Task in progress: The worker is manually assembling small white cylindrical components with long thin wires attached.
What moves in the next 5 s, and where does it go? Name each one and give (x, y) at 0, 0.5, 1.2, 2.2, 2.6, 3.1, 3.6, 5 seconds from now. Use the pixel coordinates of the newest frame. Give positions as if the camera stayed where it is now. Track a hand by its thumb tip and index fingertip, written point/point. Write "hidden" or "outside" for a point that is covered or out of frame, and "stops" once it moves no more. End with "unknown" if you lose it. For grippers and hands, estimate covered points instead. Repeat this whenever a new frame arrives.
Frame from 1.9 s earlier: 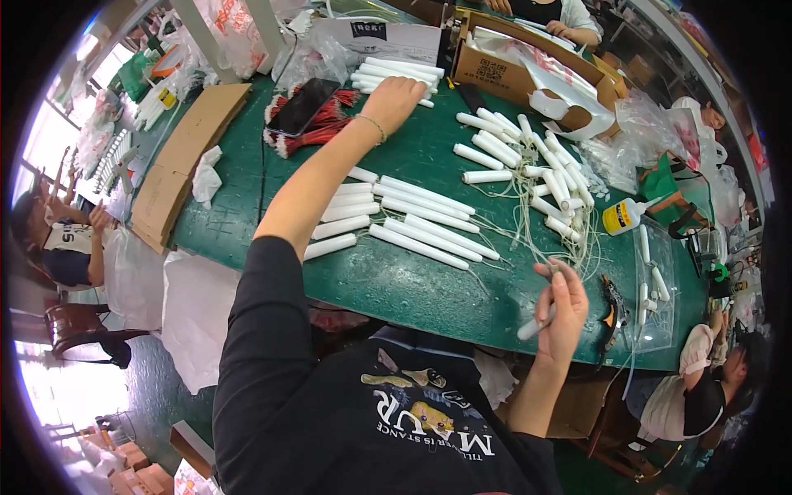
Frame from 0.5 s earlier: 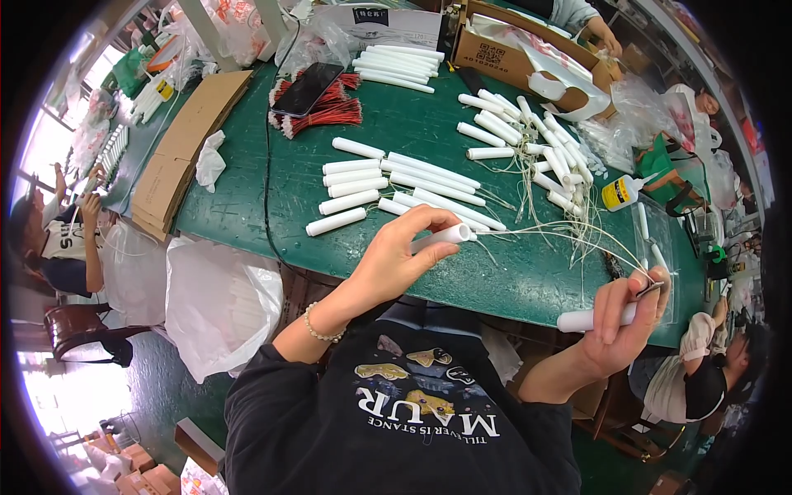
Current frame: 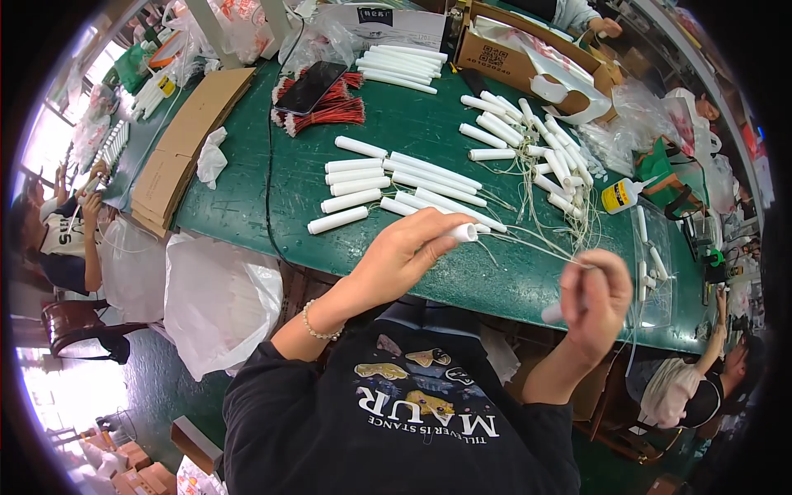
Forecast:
short white tube with wires: (559, 311) hidden hidden (503, 301) (374, 273) (347, 250) (355, 243) (353, 211)
long white tapered tube: (453, 234) (443, 257) (426, 261) (467, 216) hidden hidden hidden (432, 216)
left hand: (455, 251)/(464, 226) (463, 263)/(464, 244) (467, 274)/(469, 254) (400, 209)/(407, 213) (323, 84)/(391, 87) (542, 246)/(543, 243) (513, 259)/(518, 249) (361, 219)/(353, 178)
right hand: (590, 268)/(579, 257) (507, 265)/(497, 252) (503, 267)/(494, 247) (528, 243)/(508, 233) (375, 246)/(369, 228) (427, 268)/(415, 255) (429, 287)/(412, 279) (515, 121)/(522, 115)

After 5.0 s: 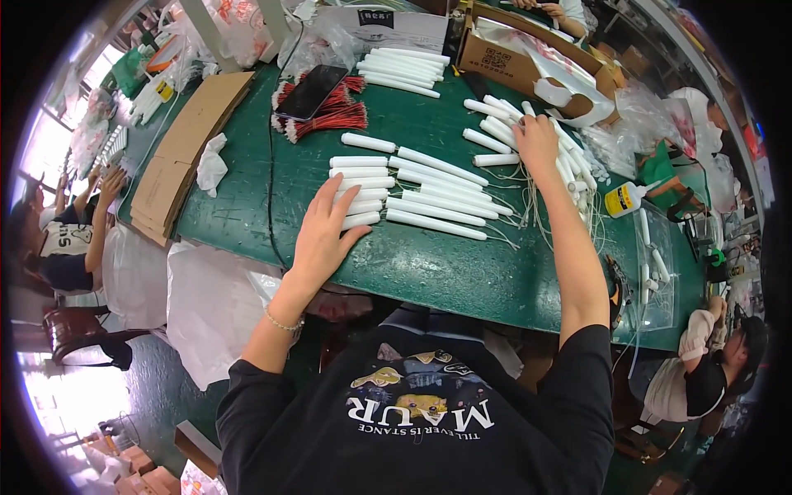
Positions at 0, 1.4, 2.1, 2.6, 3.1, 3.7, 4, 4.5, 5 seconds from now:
short white tube with wires: (356, 222) (327, 233) stops
short white tube with wires: hidden (492, 362) (511, 348) (505, 325) (506, 317) (528, 344) (542, 358) (549, 342) (547, 342)
long white tapered tube: (402, 85) (402, 85) (402, 85) (402, 85) (403, 86) (400, 176) (407, 196) stops
left hand: (364, 228)/(355, 188) (486, 262)/(501, 275) (414, 185)/(431, 187) (446, 150)/(451, 156) (413, 89)/(414, 83) (373, 154)/(348, 140) (378, 176)/(373, 167) (378, 177)/(379, 177) (377, 179)/(377, 180)
right hand: (518, 125)/(525, 119) (513, 331)/(501, 313) (501, 313)/(493, 300) (521, 273)/(505, 261) (528, 262)/(512, 249) (571, 290)/(556, 266) (613, 304)/(601, 278) (622, 283)/(617, 250) (619, 278)/(612, 257)

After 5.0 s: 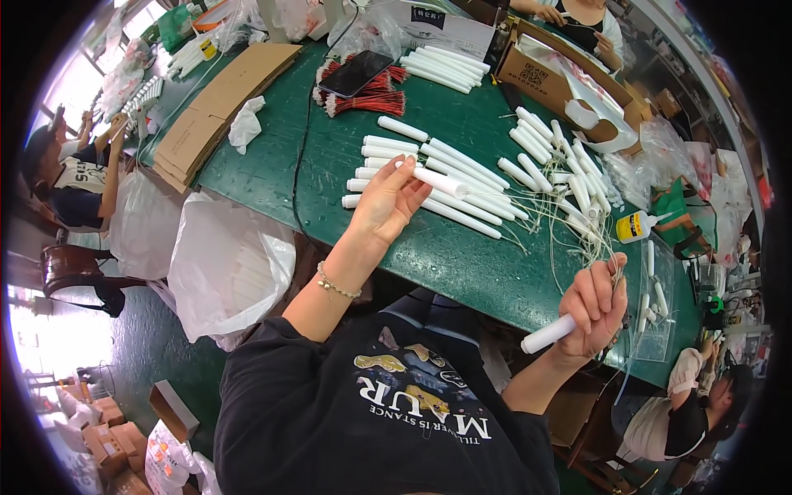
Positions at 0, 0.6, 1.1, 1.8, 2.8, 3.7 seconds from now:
short white tube with wires: (551, 333) (515, 309) (490, 301) (465, 308) (453, 317) (444, 314)
long white tapered tube: (434, 178) (436, 173) (435, 170) (423, 170) (411, 166) (416, 182)
left hand: (409, 159)/(409, 160) (407, 150)/(393, 139) (417, 146)/(418, 133) (385, 124)/(408, 118) (376, 119)/(400, 102) (372, 110)/(388, 106)
right hand: (625, 281)/(621, 258) (539, 257)/(532, 234) (504, 247)/(500, 224) (479, 250)/(467, 230) (466, 248)/(451, 230) (453, 253)/(441, 235)

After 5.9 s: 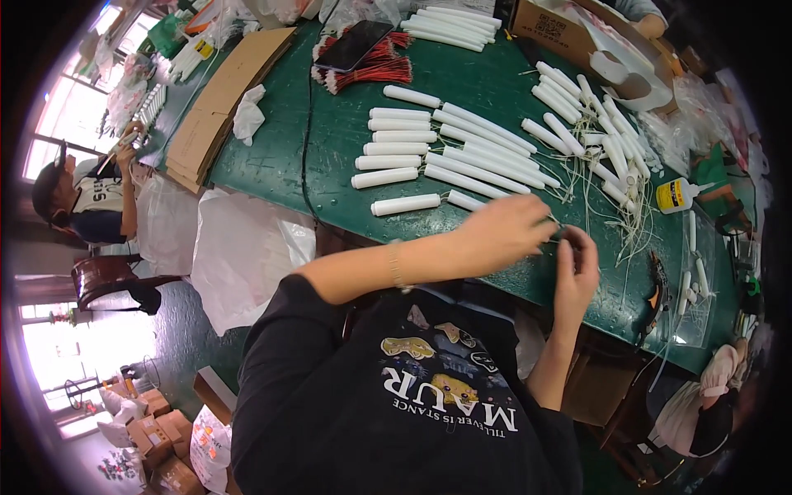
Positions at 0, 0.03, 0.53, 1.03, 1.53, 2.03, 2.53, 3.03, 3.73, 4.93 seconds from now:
short white tube with wires: (406, 204) (406, 204) (394, 173) (394, 172) (394, 171) (394, 171) (394, 171) (394, 171) hidden hidden
long white tapered tube: (493, 213) (498, 215) (477, 178) (490, 182) (490, 182) (490, 182) (490, 182) (490, 182) (490, 182) hidden
short white tube with wires: (563, 134) (563, 134) (563, 134) (575, 125) (734, 216) (534, 347) (517, 319) (532, 322) (540, 323) (534, 320)
left hand: (532, 254)/(550, 229) (519, 249)/(537, 220) (387, 183)/(385, 147) (390, 180)/(384, 146) (391, 184)/(388, 157) (517, 228)/(537, 255) (511, 229)/(520, 240) (447, 142)/(474, 156) (466, 136)/(480, 164) (460, 41)/(461, 38)
right hand: (574, 243)/(578, 229) (563, 243)/(570, 227) (508, 198)/(513, 182) (592, 147)/(600, 144) (714, 225)/(700, 193) (553, 333)/(534, 311) (519, 272)/(515, 266) (537, 271)/(529, 258) (542, 278)/(534, 267) (554, 272)/(552, 259)

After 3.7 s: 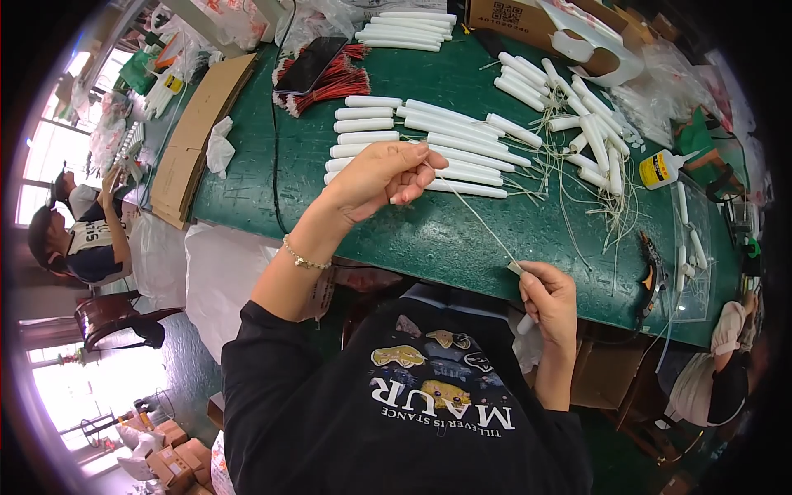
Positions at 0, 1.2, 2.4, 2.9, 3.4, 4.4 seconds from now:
short white tube with wires: (527, 322) (522, 318) (539, 304) (517, 345) (515, 334) (470, 305)
long white tapered tube: (401, 45) (402, 36) (359, 180) (363, 176) (355, 171) (333, 156)
left hand: (421, 143)/(440, 169) (416, 42)/(416, 39) (391, 175)/(404, 162) (368, 159)/(388, 151) unknown
right hand: (523, 275)/(515, 266) (538, 267)/(534, 254) (587, 245)/(582, 221) (577, 307)/(569, 281) (567, 287)/(557, 265) (451, 241)/(441, 232)

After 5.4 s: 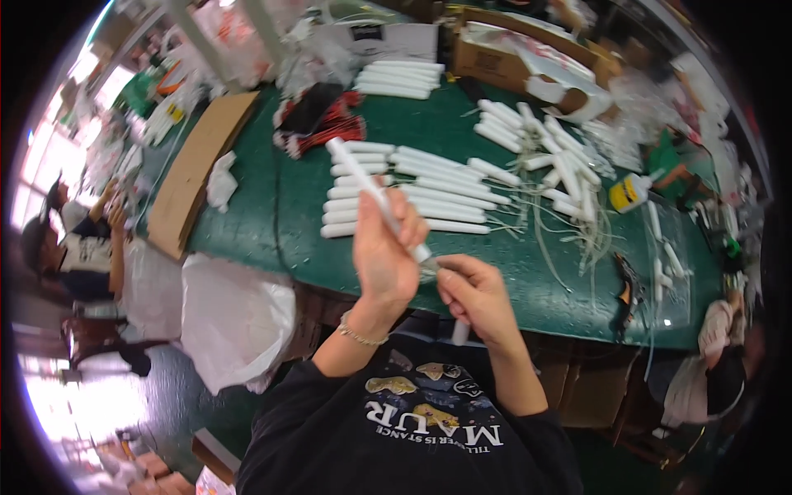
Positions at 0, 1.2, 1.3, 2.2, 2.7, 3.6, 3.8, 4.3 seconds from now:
short white tube with wires: (462, 329) (466, 338) (464, 339) (452, 333) (461, 326) (345, 244) stops
long white tapered tube: (377, 198) (399, 200) (395, 203) (394, 208) (409, 218) (415, 247) (419, 242) (424, 233)
left hand: (358, 196)/(381, 177) (371, 185)/(401, 178) (366, 186)/(401, 178) (360, 187)/(392, 164) (376, 194)/(403, 173) (509, 249)/(516, 242) (498, 258)/(509, 252) (468, 261)/(487, 237)
right hand: (441, 273)/(429, 266) (455, 273)/(441, 275) (454, 275)/(439, 279) (444, 269)/(435, 271) (447, 278)/(442, 260) (464, 288)/(456, 268) (498, 297)/(485, 283) (511, 178)/(516, 172)

